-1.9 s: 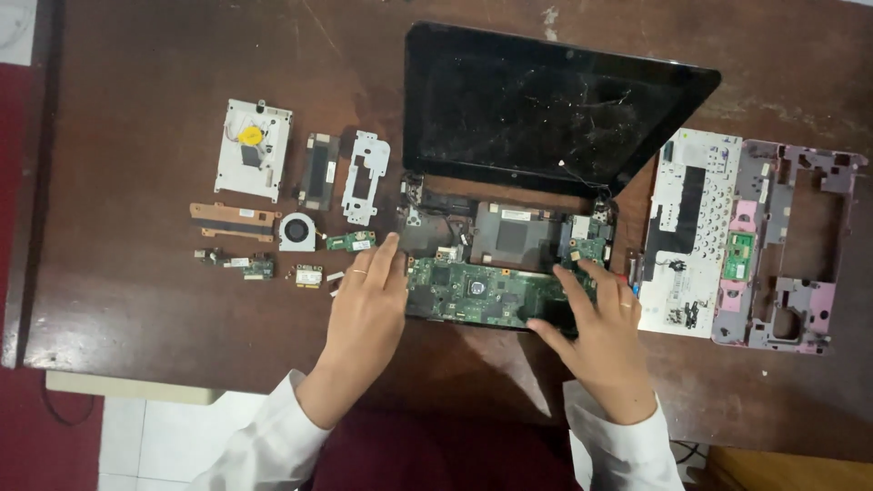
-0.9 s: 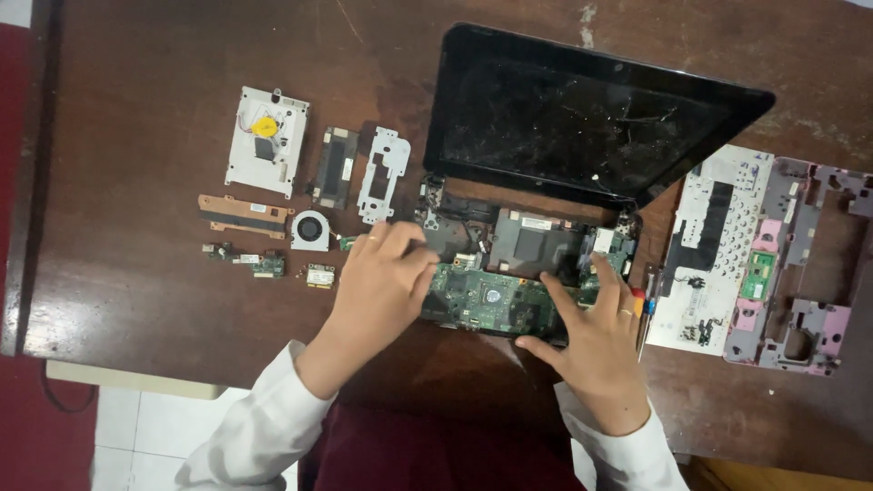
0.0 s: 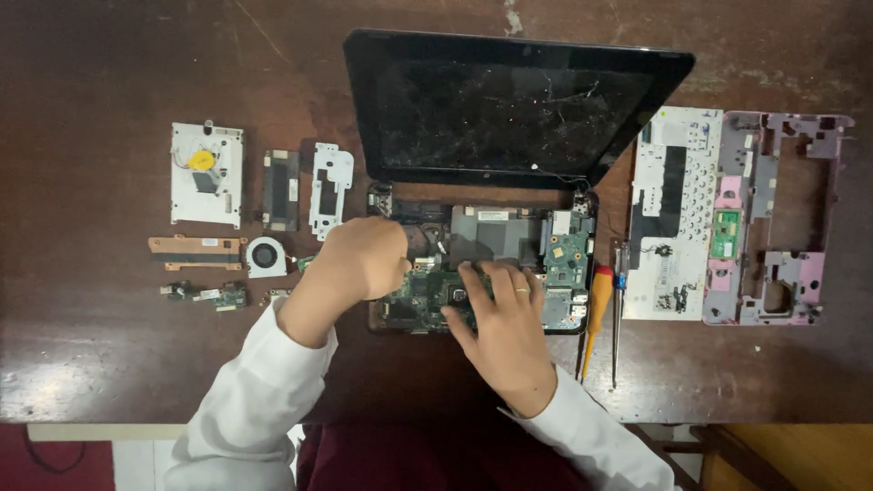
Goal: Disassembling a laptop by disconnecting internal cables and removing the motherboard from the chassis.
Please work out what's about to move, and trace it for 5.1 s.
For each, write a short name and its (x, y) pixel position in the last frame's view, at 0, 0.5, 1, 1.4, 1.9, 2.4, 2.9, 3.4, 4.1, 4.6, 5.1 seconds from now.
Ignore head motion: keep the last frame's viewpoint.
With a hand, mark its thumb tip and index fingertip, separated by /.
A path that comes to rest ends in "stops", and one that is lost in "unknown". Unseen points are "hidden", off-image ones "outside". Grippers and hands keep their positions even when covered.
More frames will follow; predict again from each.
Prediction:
left hand: (398, 265)/(384, 279) (404, 270)/(394, 287) (373, 249)/(364, 248) (397, 303)/(370, 261) (406, 345)/(372, 268) (403, 327)/(371, 295) (412, 323)/(366, 306) (414, 322)/(371, 304) (399, 314)/(378, 325) (395, 309)/(380, 324) (400, 311)/(376, 298)
right hand: (446, 310)/(462, 271) (448, 305)/(456, 271) (426, 322)/(448, 270) (418, 284)/(454, 264) (426, 273)/(435, 250) (429, 268)/(433, 268) (434, 266)/(435, 268) (441, 263)/(441, 272) (522, 241)/(517, 237) (537, 238)/(568, 225) (536, 237)/(595, 211)

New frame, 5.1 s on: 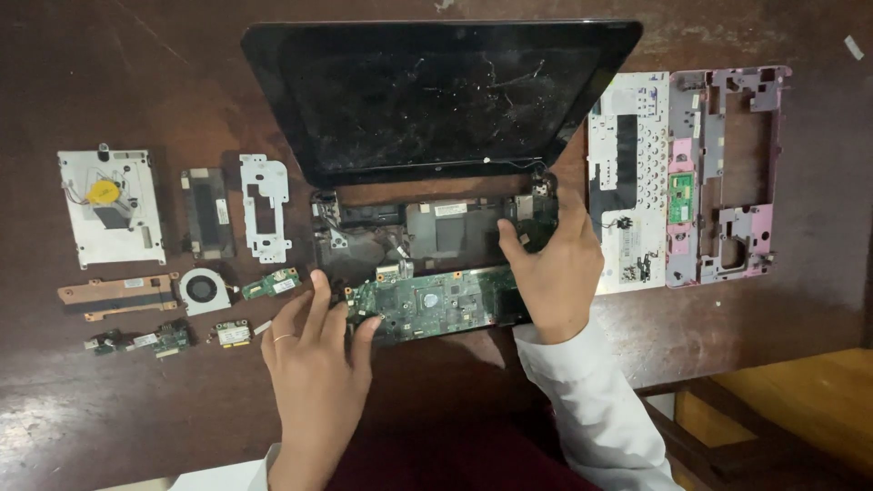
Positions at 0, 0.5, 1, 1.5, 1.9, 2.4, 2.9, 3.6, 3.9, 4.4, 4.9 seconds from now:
left hand: (375, 321)/(347, 310) (396, 335)/(344, 292) (389, 336)/(343, 289) (381, 326)/(340, 289) (387, 324)/(341, 293) (336, 293)/(339, 302) (359, 291)/(358, 287) (340, 276)/(354, 250) (343, 265)/(353, 248) (344, 266)/(354, 247) (369, 291)/(361, 292)
right hand: (506, 223)/(563, 189) (501, 220)/(568, 184) (504, 220)/(554, 190) (542, 296)/(573, 270) (537, 303)/(558, 276) (515, 322)/(537, 292) (487, 307)/(503, 283) (388, 243)/(405, 227) (386, 246)/(406, 223) (387, 245)/(396, 223) (413, 272)/(401, 264)

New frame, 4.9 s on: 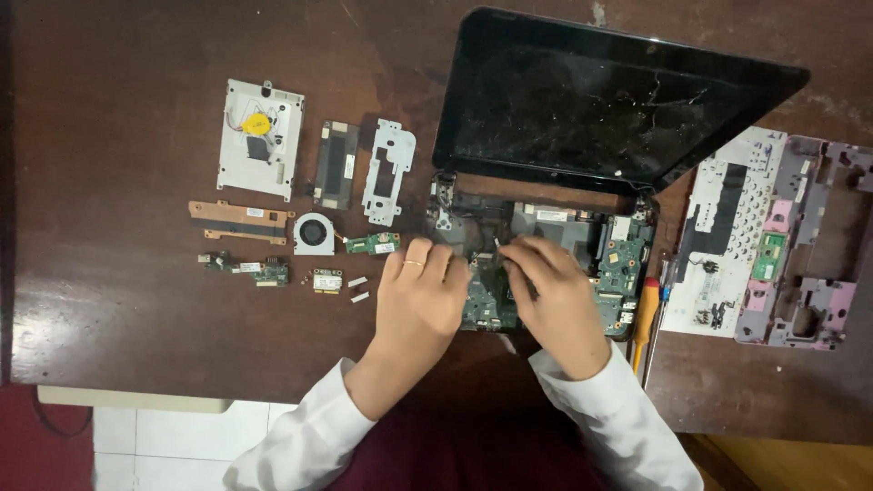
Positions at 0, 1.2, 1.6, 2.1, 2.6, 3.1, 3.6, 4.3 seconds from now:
left hand: (464, 267)/(455, 266) (443, 257)/(451, 254) (454, 250)/(456, 260) (489, 307)/(476, 285) (445, 240)/(452, 219) (437, 230)/(447, 201) (431, 237)/(440, 210) (440, 256)/(465, 222)
right hand: (510, 259)/(501, 249) (509, 261)/(492, 250) (511, 264)/(496, 249) (513, 266)/(491, 240) (490, 227)/(492, 213) (486, 224)/(487, 213) (488, 250)/(484, 244) (498, 350)/(515, 322)

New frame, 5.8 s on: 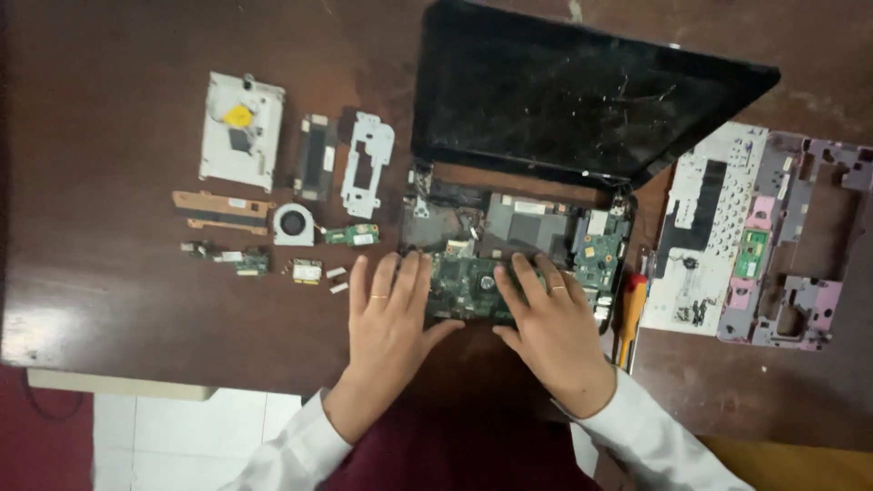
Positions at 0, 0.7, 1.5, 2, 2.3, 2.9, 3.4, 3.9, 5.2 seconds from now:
small green circuit board with white label: (352, 236) (352, 236) (352, 236) (352, 236) (352, 236) (352, 236) (352, 232) (394, 258) (404, 284)
left hand: (460, 321)/(426, 260) (449, 326)/(413, 253) (455, 321)/(423, 254) (452, 319)/(420, 255) (446, 320)/(412, 260) (335, 306)/(331, 286) (331, 231)/(342, 225) (402, 260)/(392, 221) (400, 310)/(402, 257)
right hand: (495, 326)/(499, 273) (459, 272)/(466, 246) (576, 226)/(621, 199) (581, 230)/(604, 216) (544, 335)/(558, 323) (532, 332)/(541, 323) (530, 326)/(536, 322) (532, 323)/(537, 316) (428, 300)/(421, 280)

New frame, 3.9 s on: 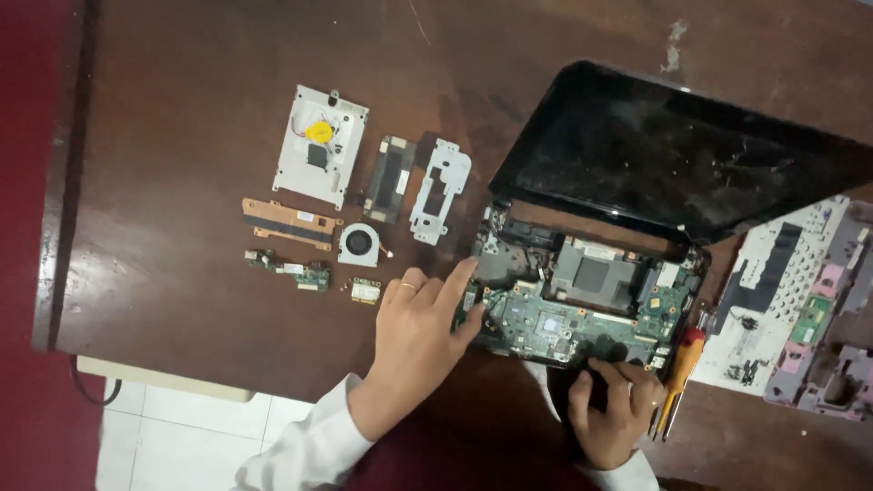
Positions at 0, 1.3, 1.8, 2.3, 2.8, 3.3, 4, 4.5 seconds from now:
small green circuit board with white label: (469, 299) (468, 318) (467, 322) (463, 323) (465, 326) hidden hidden (460, 315)
left hand: (474, 299)/(471, 262) (459, 344)/(470, 294) (462, 360)/(473, 298) (453, 344)/(468, 299) (450, 335)/(466, 297) (456, 311)/(461, 307) (460, 327)/(463, 279) (415, 355)/(399, 318)
right hand: (588, 370)/(594, 363) (498, 344)/(495, 325) (497, 322)/(486, 317) (497, 323)/(481, 318) (497, 322)/(478, 318) (489, 322)/(483, 317) (488, 330)/(474, 312) (485, 331)/(461, 303)

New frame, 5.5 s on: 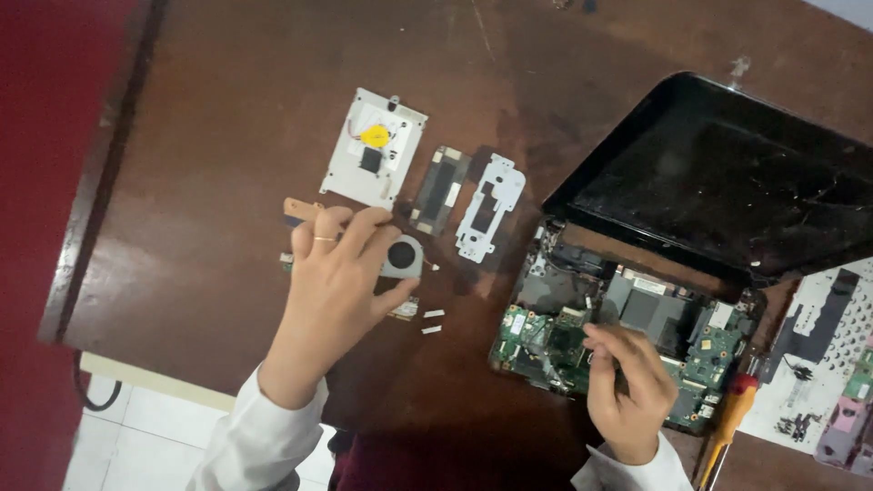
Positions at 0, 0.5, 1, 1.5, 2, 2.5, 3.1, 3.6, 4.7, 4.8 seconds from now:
small silver cooling fan: (401, 256) (419, 264) (432, 256) stops
long green port circuit board: (286, 261) (286, 261) (286, 261) (286, 261) (286, 261) (335, 283) (338, 275) (544, 310) (645, 362) (647, 361)
short white ribbon cable: (434, 314) (434, 314) (434, 314) (434, 314) (434, 314) hidden hidden hidden (664, 357) (655, 357)
left hand: (412, 280)/(390, 240) (433, 285)/(419, 246) (357, 301)/(341, 270) (311, 307)/(280, 282) (314, 300)/(286, 277) (336, 289)/(331, 271) (346, 288)/(335, 269) (573, 306)/(567, 300) (659, 377)/(656, 359) (661, 375)/(657, 367)
right hand: (604, 343)/(589, 328) (622, 357)/(607, 344) (623, 366)/(602, 357) (616, 339)/(595, 327) (529, 342)/(516, 327) (424, 335)/(411, 312) (456, 339)/(443, 313) (487, 376)/(480, 359) (670, 370)/(678, 338) (660, 371)/(668, 350)

